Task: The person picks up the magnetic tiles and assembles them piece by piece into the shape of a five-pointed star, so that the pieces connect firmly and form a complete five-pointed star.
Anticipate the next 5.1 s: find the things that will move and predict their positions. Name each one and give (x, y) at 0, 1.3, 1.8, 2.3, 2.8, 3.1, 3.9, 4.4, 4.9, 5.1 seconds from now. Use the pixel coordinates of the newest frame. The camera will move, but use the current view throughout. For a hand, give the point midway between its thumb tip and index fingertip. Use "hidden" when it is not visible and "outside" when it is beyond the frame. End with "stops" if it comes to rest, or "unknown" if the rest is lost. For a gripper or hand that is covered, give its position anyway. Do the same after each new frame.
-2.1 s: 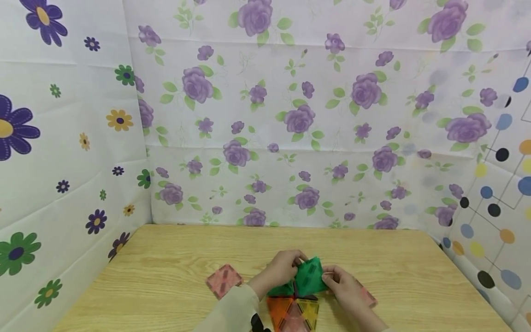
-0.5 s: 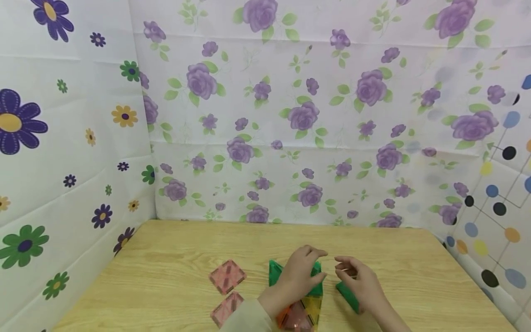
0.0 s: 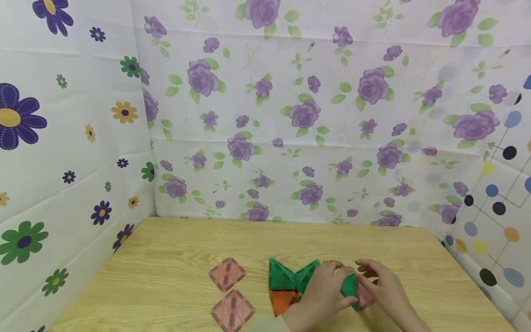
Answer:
green and pink magnetic tile pair: (355, 290) (357, 291) (357, 290) (358, 282) (357, 281) (352, 286) (333, 304) (326, 305) (320, 306) (320, 308)
left hand: (350, 280) (352, 292) (353, 288) (345, 275) (339, 277) (335, 283) (315, 305) (311, 310) (307, 311) (306, 313)
right hand: (349, 266) (361, 285) (361, 280) (365, 272) (365, 267) (358, 270) (331, 283) (322, 285) (319, 284) (317, 285)

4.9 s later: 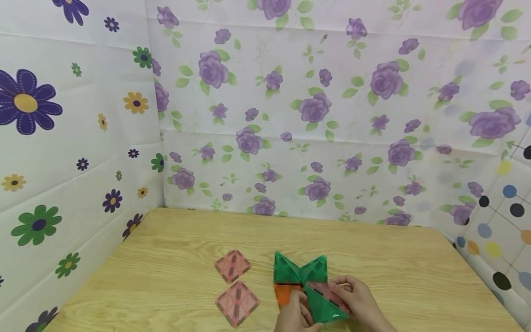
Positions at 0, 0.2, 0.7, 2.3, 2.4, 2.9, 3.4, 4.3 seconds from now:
green and pink magnetic tile pair: (326, 302) (326, 303) (330, 304) (337, 309) stops
left hand: (312, 306) (312, 308) (314, 308) (318, 312) (318, 311) (314, 309) (293, 295) (237, 299)
right hand: (325, 280) (323, 281) (322, 284) (324, 288) (324, 289) (324, 287) (326, 272) (259, 289)

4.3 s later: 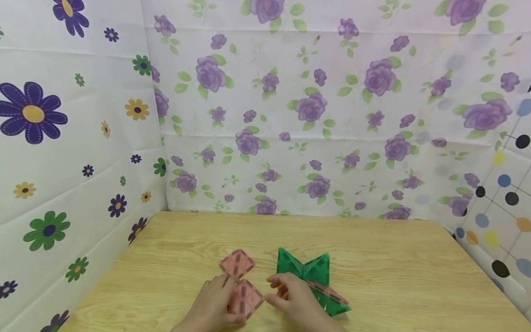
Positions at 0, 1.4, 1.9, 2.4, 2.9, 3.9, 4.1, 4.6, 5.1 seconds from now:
pink magnetic tile pair: (244, 300) (252, 289) (266, 287) (282, 297) (291, 307) (297, 305) (297, 305) (300, 308) (299, 308)
left hand: (241, 295) (247, 293) (259, 292) (272, 300) (281, 306) (288, 302) (289, 303) (290, 308) (283, 300)
right hand: (262, 285) (261, 281) (275, 275) (293, 292) (300, 304) (305, 305) (305, 305) (303, 307) (302, 299)

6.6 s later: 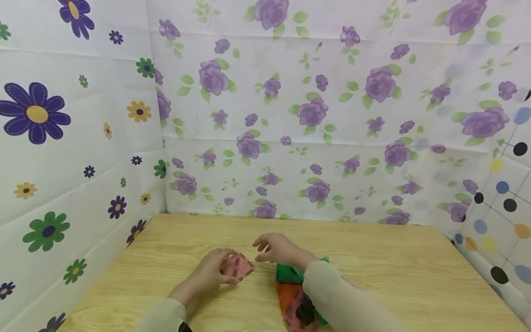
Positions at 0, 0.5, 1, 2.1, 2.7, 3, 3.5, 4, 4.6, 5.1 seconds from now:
pink magnetic tile pair: (237, 267) (235, 268) (235, 267) (240, 254) (253, 256) (256, 261) (259, 272) (264, 280) (269, 288) (273, 292)
left hand: (236, 263) (233, 267) (233, 267) (238, 255) (236, 250) (240, 257) (245, 271) (250, 281) (256, 290) (261, 295)
right hand: (251, 250) (247, 257) (245, 260) (249, 242) (254, 238) (254, 241) (255, 250) (257, 258) (258, 269) (260, 275)

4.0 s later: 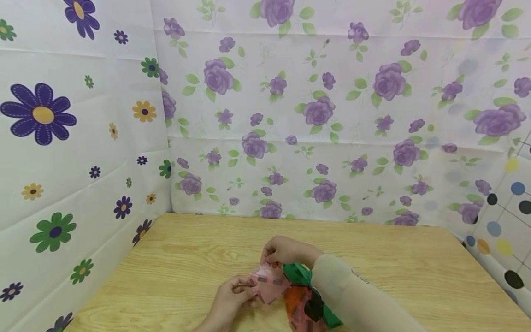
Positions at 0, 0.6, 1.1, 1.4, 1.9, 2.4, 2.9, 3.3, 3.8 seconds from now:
pink magnetic tile pair: (270, 282) (275, 290) (280, 294) (281, 295) (283, 298) stops
left hand: (256, 283) (261, 292) (267, 297) (269, 299) (272, 301) (271, 301) (270, 300) (262, 292) unknown
right hand: (262, 260) (263, 271) (266, 277) (267, 278) (269, 282) (269, 284) (267, 283) (263, 277) unknown

